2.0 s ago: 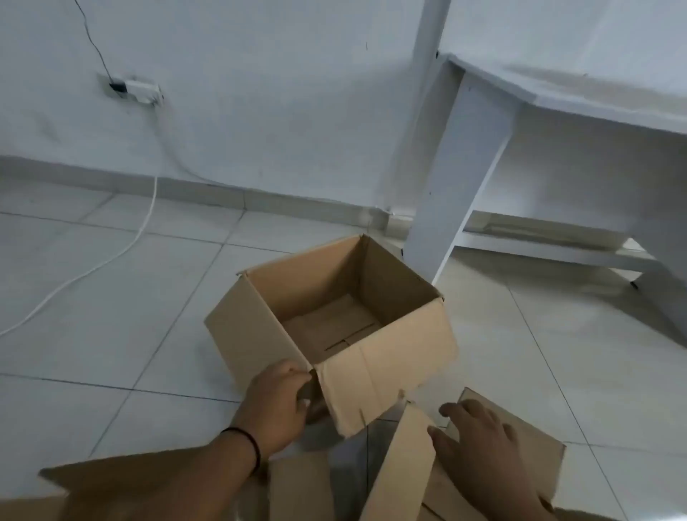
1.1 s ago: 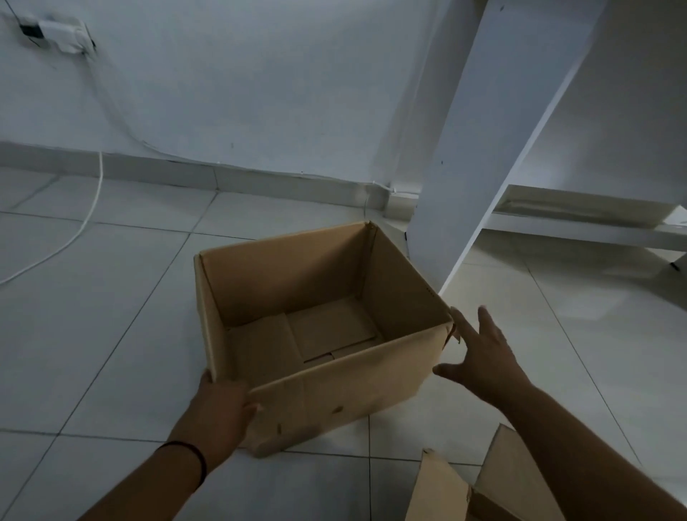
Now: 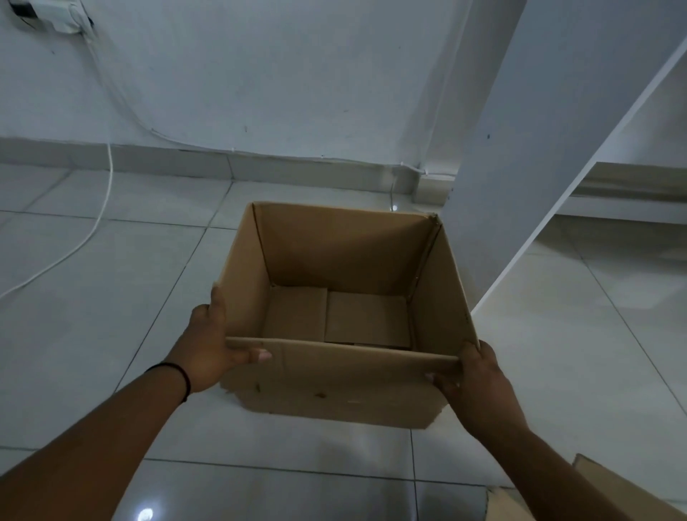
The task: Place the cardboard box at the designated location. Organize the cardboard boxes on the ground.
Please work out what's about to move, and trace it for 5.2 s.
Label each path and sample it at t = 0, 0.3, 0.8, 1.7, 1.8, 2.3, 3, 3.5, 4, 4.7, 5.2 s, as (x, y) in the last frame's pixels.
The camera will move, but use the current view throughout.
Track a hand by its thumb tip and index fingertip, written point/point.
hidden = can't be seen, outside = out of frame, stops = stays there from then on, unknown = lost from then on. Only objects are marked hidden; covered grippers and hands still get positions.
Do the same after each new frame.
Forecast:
large deep cardboard box: (343, 312) (345, 311) (350, 340) (349, 374) stops
shallow cardboard box with red outside: outside outside outside outside hidden outside outside outside (142, 508) stops
small cardboard box with handwriting: (585, 503) (585, 503) (585, 503) (585, 503) (585, 503) (585, 503) (585, 503) (585, 503) outside outside outside
left hand: (270, 353)/(216, 279) (273, 347)/(220, 271) (272, 372)/(226, 295) outside unknown
right hand: (429, 371)/(452, 349) (431, 374)/(451, 361) (437, 395)/(460, 387) unknown

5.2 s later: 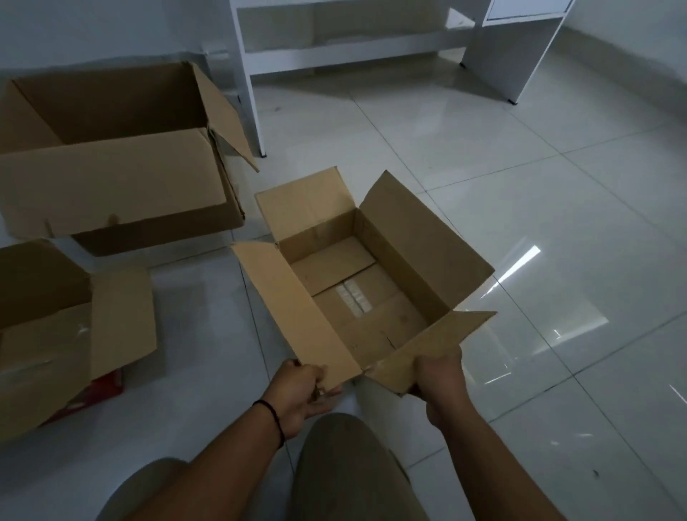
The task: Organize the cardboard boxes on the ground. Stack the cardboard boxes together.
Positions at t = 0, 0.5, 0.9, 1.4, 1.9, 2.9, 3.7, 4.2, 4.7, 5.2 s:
shallow cardboard box with red outside: (43, 344) (43, 344) (43, 344) (43, 344) (43, 344) (43, 344) (33, 348) (85, 352) (115, 368) (91, 397)
small cardboard box with handwriting: (356, 290) (357, 297) (356, 288) (358, 290) (365, 275) (356, 266) (351, 271) (379, 236) stops
left hand: (327, 369)/(326, 366) (261, 339)/(267, 333) (290, 367)/(303, 354) (261, 325)/(236, 341) (267, 322)/(285, 305) (234, 299)/(199, 281) outside outside outside outside
right hand: (416, 358)/(420, 345) (448, 287)/(462, 283) (424, 320)/(427, 310) (404, 353)/(405, 338) (430, 312)/(424, 303) (419, 300)/(431, 311) (255, 360)/(275, 345) (90, 349)/(123, 328) (119, 333)/(154, 313) (76, 366)/(83, 342)

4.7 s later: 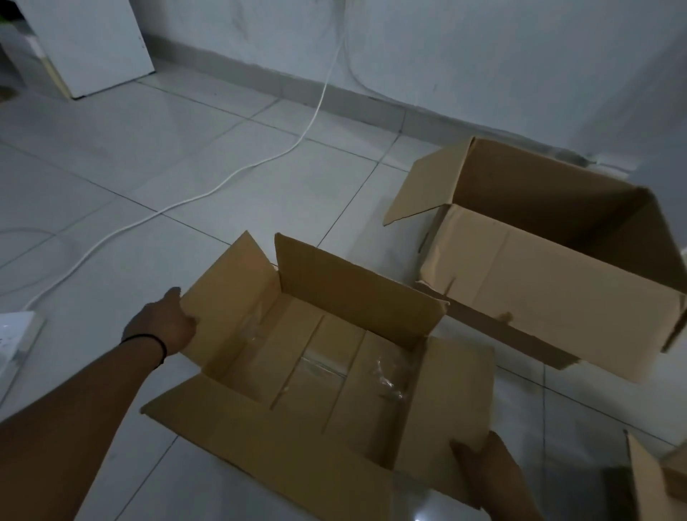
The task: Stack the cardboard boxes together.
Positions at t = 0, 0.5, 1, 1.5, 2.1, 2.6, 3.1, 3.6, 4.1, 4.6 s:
shallow cardboard box with red outside: (322, 365) (312, 444) outside outside outside outside (618, 142) (534, 226) (520, 245) (522, 245)
left hand: (197, 319)/(177, 298) (125, 422)/(143, 437) outside (593, 37)/(534, 74) outside outside (534, 60)/(519, 65) (462, 180)/(462, 177) (461, 195)/(455, 193) (473, 197)/(457, 172)
right hand: (450, 442)/(479, 438) outside/(497, 500) unknown

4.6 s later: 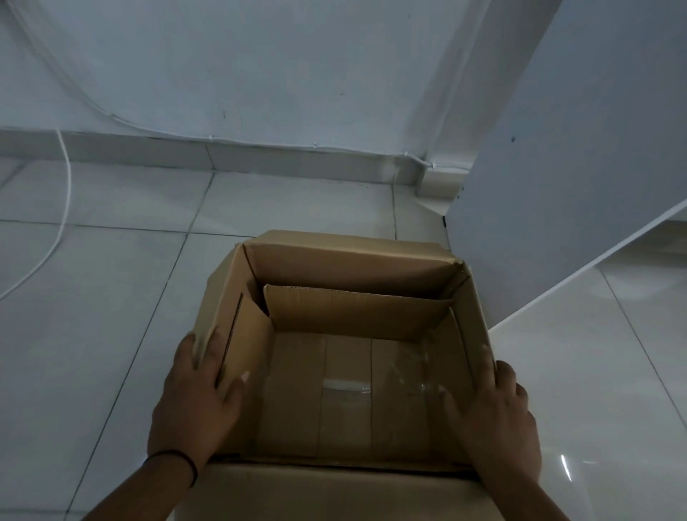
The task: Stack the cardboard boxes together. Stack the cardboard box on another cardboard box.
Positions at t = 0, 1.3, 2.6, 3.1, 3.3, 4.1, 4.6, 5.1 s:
shallow cardboard box with red outside: (348, 376) (344, 320) (344, 320) (344, 320) (344, 320) hidden hidden hidden
small cardboard box with handwriting: outside outside outside outside outside outside (379, 307) (366, 345)
left hand: (244, 375)/(217, 331) outside outside outside unknown

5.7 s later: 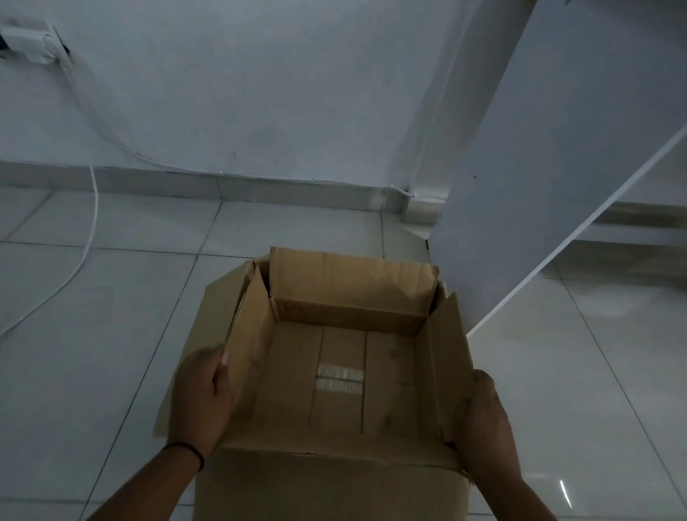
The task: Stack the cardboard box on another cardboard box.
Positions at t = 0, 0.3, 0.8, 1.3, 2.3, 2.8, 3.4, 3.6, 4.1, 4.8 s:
large deep cardboard box: (335, 430) (335, 430) (335, 430) (335, 430) (335, 430) (335, 430) (335, 430) (335, 430) (338, 388) (355, 269)
small cardboard box with handwriting: (341, 367) (340, 363) (339, 361) (339, 366) (344, 368) (339, 375) (341, 377) (340, 382) (336, 380) (344, 261)
left hand: (224, 356)/(232, 363) (226, 377)/(225, 356) (230, 374)/(233, 370) (233, 388)/(234, 394) (232, 388)/(235, 399) (241, 387)/(238, 351) (259, 386)/(247, 351) (262, 387)/(249, 352) (280, 460)/(243, 359) (305, 304)/(291, 255)
right hand: (471, 395)/(466, 379) (451, 400)/(449, 391) (457, 399)/(450, 392) (448, 402)/(443, 398) (446, 388)/(451, 380) (435, 390)/(443, 362) (431, 396)/(441, 356) (420, 389)/(441, 365) (387, 459)/(435, 381) (400, 319)/(428, 294)

